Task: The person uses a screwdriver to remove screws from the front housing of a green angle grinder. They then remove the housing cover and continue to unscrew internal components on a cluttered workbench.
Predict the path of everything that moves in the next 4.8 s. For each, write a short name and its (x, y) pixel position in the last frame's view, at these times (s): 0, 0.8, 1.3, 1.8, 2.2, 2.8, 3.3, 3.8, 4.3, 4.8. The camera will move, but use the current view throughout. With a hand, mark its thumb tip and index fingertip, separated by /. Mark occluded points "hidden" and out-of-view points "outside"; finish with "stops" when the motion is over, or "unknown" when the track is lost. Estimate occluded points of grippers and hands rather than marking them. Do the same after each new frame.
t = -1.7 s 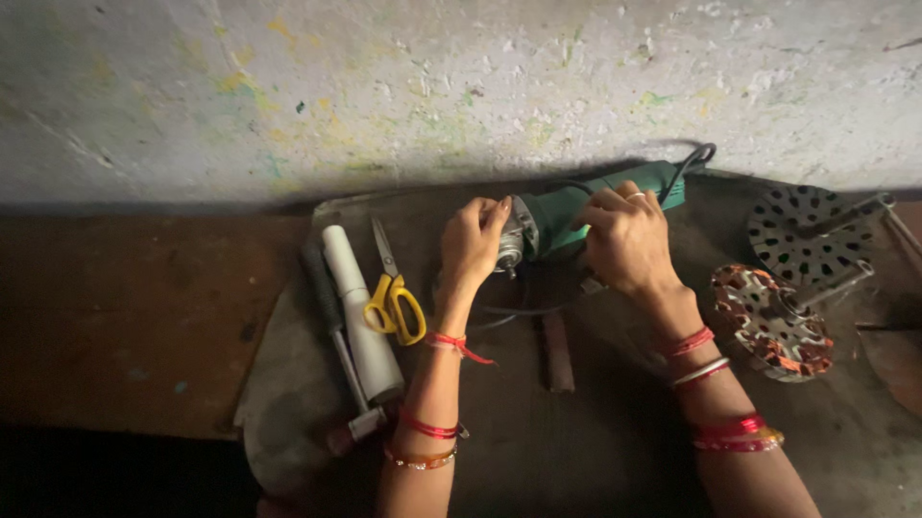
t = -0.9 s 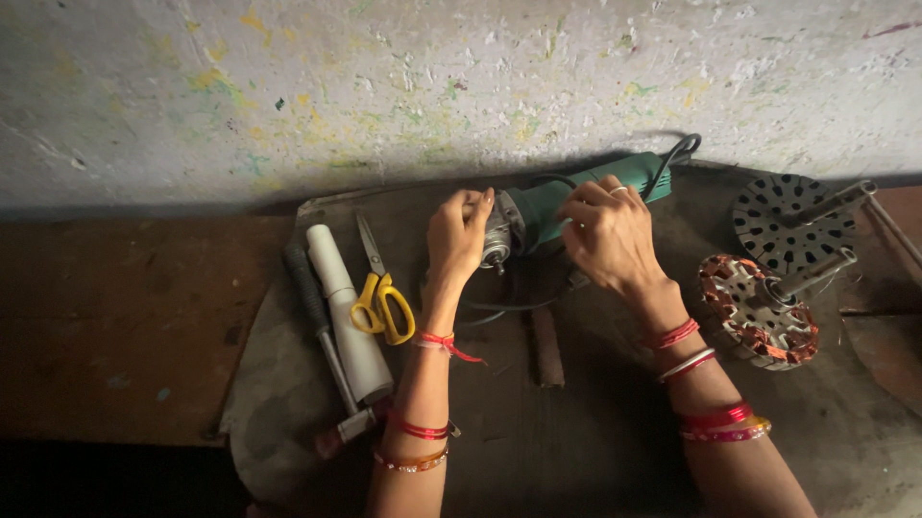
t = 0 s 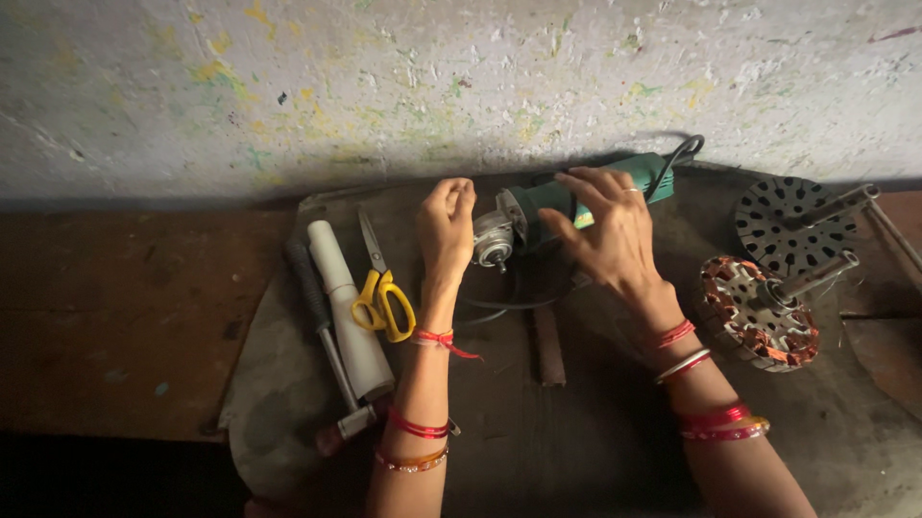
green-handled screwdriver: hidden hidden (213, 322) (213, 322) (213, 322) (213, 322) (213, 322) (209, 326) stops
left hand: (470, 185)/(469, 183) (489, 194)/(486, 194) (481, 186)/(463, 182) (492, 191)/(474, 190) (491, 191)/(479, 193) (490, 191)/(485, 198) (404, 185)/(387, 168) (253, 282)/(248, 280) (253, 284)/(249, 267) (242, 288)/(239, 272)
right hand: (546, 214)/(562, 176) (555, 213)/(565, 171) (566, 191)/(574, 161) (566, 194)/(566, 177) stops

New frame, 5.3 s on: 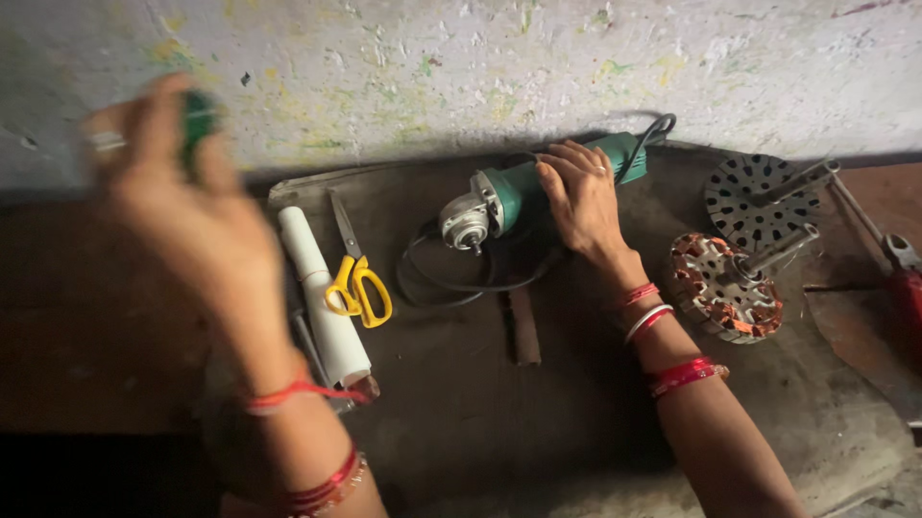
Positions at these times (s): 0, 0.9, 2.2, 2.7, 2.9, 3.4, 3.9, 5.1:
green angle grinder: (533, 184) (536, 174) (552, 181) (540, 175) (540, 173) (545, 180) (541, 173) (559, 179)
green-handled screwdriver: (196, 129) (580, 162) (643, 144) (601, 183) (583, 184) (600, 236) hidden hidden
metal housing cover with gear: (465, 227) hidden (474, 226) (457, 201) (456, 199) (457, 215) (455, 195) (467, 186)
black power cord with plug: (458, 288) (458, 288) (458, 288) (458, 288) (458, 288) (458, 288) (458, 288) (439, 219)
left hand: (218, 143)/(201, 94) (536, 179)/(515, 144) (487, 234)/(467, 207) (466, 180)/(437, 182) (466, 180)/(443, 180) (468, 213)/(451, 178) (461, 181)/(434, 170) (539, 220)/(507, 227)
right hand: (541, 169)/(542, 156) (563, 158)/(590, 136) (717, 135)/(717, 140) (674, 140)/(667, 141) (647, 152)/(643, 152) (613, 141)/(628, 147) (599, 187)/(615, 150) (562, 181)/(557, 147)

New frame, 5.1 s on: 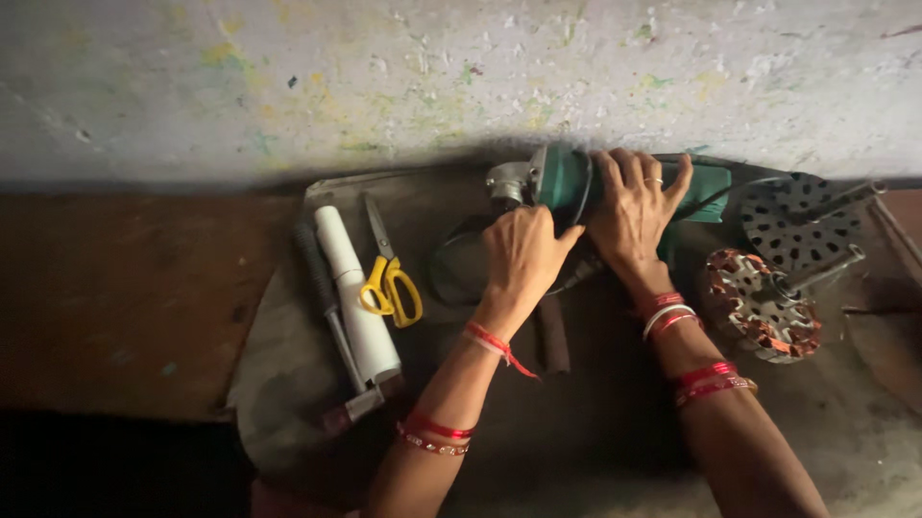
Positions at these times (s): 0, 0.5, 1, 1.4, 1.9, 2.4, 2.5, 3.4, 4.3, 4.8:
green angle grinder: (599, 187) (609, 187) (634, 162) (735, 136) (652, 166) (607, 190) (607, 191) (592, 186) (584, 167) (577, 177)
metal housing cover with gear: (506, 191) (509, 234) (553, 187) (848, 163) (775, 175) (714, 197) (714, 198) (698, 178) (685, 148) (693, 162)
black power cord with plug: (483, 226) (484, 129) (442, 123) (386, 110) (351, 91) (374, 92) (374, 92) (374, 92) (296, 131) (327, 136)
left hand: (578, 229)/(545, 234) (467, 145)/(452, 134) (420, 160)/(414, 146) (365, 170)/(344, 144) (389, 163)/(307, 148) (525, 176)/(512, 158) (501, 175)/(493, 158) (493, 219)/(489, 167) (437, 186)/(435, 159) (512, 213)/(490, 138)
right hand: (602, 189)/(599, 154) (596, 199)/(587, 160) (602, 183)/(646, 130) (666, 150)/(709, 136) (661, 151)/(629, 169) (632, 169)/(604, 174) (631, 170)/(604, 174) (601, 180)/(583, 193) (603, 165)/(614, 155) (594, 204)/(609, 153)

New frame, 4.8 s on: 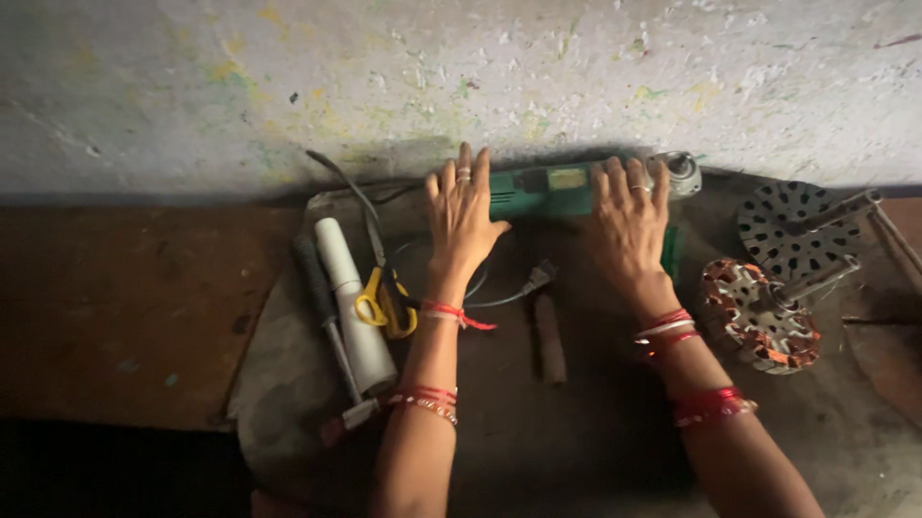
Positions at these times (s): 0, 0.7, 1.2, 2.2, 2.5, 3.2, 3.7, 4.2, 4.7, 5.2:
green-handled screwdriver: (671, 266) (671, 266) (671, 266) (671, 266) (671, 266) (678, 227) (557, 122) (596, 116) (593, 129) (544, 135)
metal housing cover with gear: (680, 173) (678, 192) (674, 192) (675, 199) (672, 200) (676, 195) (660, 158) (675, 174) (671, 171) (666, 168)
copper-wound fan stator: (761, 315) (761, 315) (746, 311) (793, 318) (803, 312) stops
left hand: (508, 224)/(485, 152) (512, 228)/(502, 174) (510, 228)/(501, 176) (501, 230)/(498, 176) (502, 231)/(496, 178) (502, 238)/(497, 194) (515, 231)/(495, 196) (505, 235)/(501, 185) stops
right hand: (587, 214)/(599, 165) (676, 232)/(669, 233) (775, 278)/(793, 275) (708, 267)/(753, 273) (646, 285)/(695, 287) (719, 254)/(703, 214) (560, 132)/(555, 122) (601, 117)/(600, 110) (603, 129)/(593, 123) (552, 145)/(542, 132)

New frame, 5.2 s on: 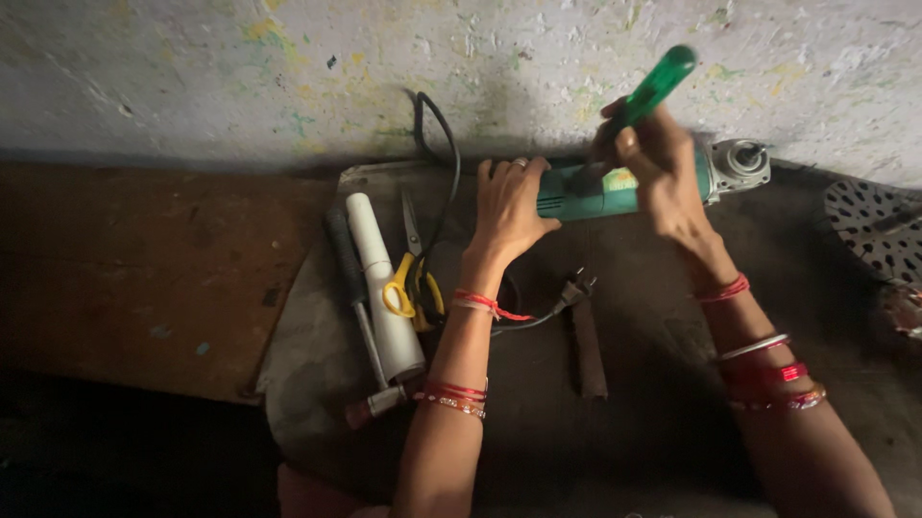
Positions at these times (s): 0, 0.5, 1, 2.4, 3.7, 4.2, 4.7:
green angle grinder: (617, 187) (616, 186) (611, 186) (624, 181) (552, 186) (552, 180) (553, 193)
green-handled screwdriver: (628, 115) (625, 118) (633, 127) (652, 118) (810, 123) (790, 145) (749, 192)
metal housing cover with gear: (740, 161) (742, 163) (740, 163) (761, 165) (661, 167) (671, 161) (670, 190)
left hand: (557, 224)/(545, 171) (555, 223)/(546, 169) (554, 222)/(545, 168) (554, 220)/(545, 166) (480, 215)/(476, 155) (643, 211)/(614, 133) (626, 225)/(623, 146)
right hand: (618, 130)/(607, 114) (612, 135)/(602, 120) (592, 140)/(665, 69) (654, 105)/(716, 54) (854, 105)/(906, 77) (835, 136)/(882, 107) (741, 158)/(759, 127)

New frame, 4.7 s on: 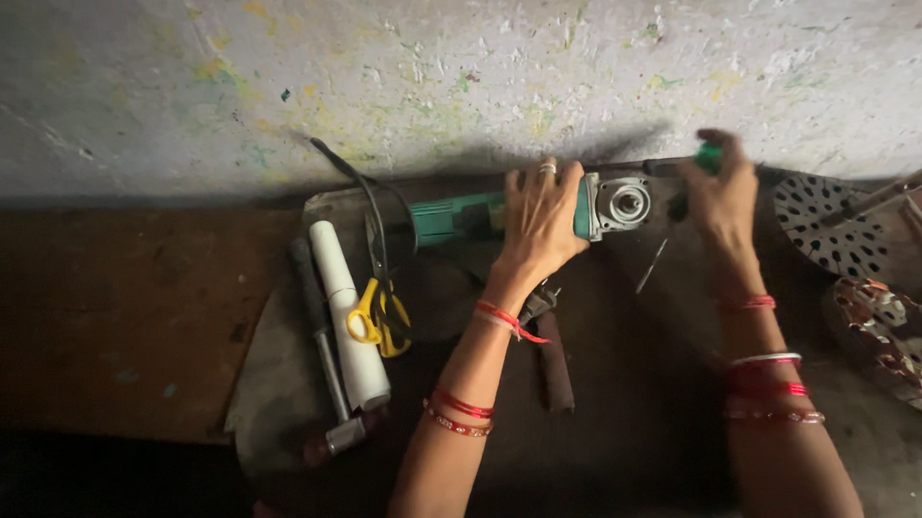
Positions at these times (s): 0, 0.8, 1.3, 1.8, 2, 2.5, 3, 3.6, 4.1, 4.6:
green angle grinder: (511, 213) (468, 210) (465, 216) stops
green-handled screwdriver: (683, 204) (643, 206) stops
metal housing cover with gear: (624, 203) (578, 194) (576, 204) (577, 204) (579, 201) (601, 178) (611, 172) (599, 181) (594, 176) (605, 183)
left hand: (586, 238)/(575, 164) (545, 226)/(535, 161) (546, 237)/(539, 168) (546, 239)/(548, 170) (548, 232)/(546, 169) (544, 244)/(540, 168) (576, 226)/(537, 136) (597, 217)/(560, 119) (591, 209)/(569, 134) (595, 216)/(592, 150)
right hand: (688, 168)/(702, 137) (581, 216)/(597, 206) (590, 206)/(579, 225) (587, 207)/(590, 224) (591, 205)/(595, 225) (602, 189)/(595, 216) (595, 198)/(585, 207) (595, 210)/(592, 212) (594, 205)/(586, 206) (600, 209)/(590, 213)

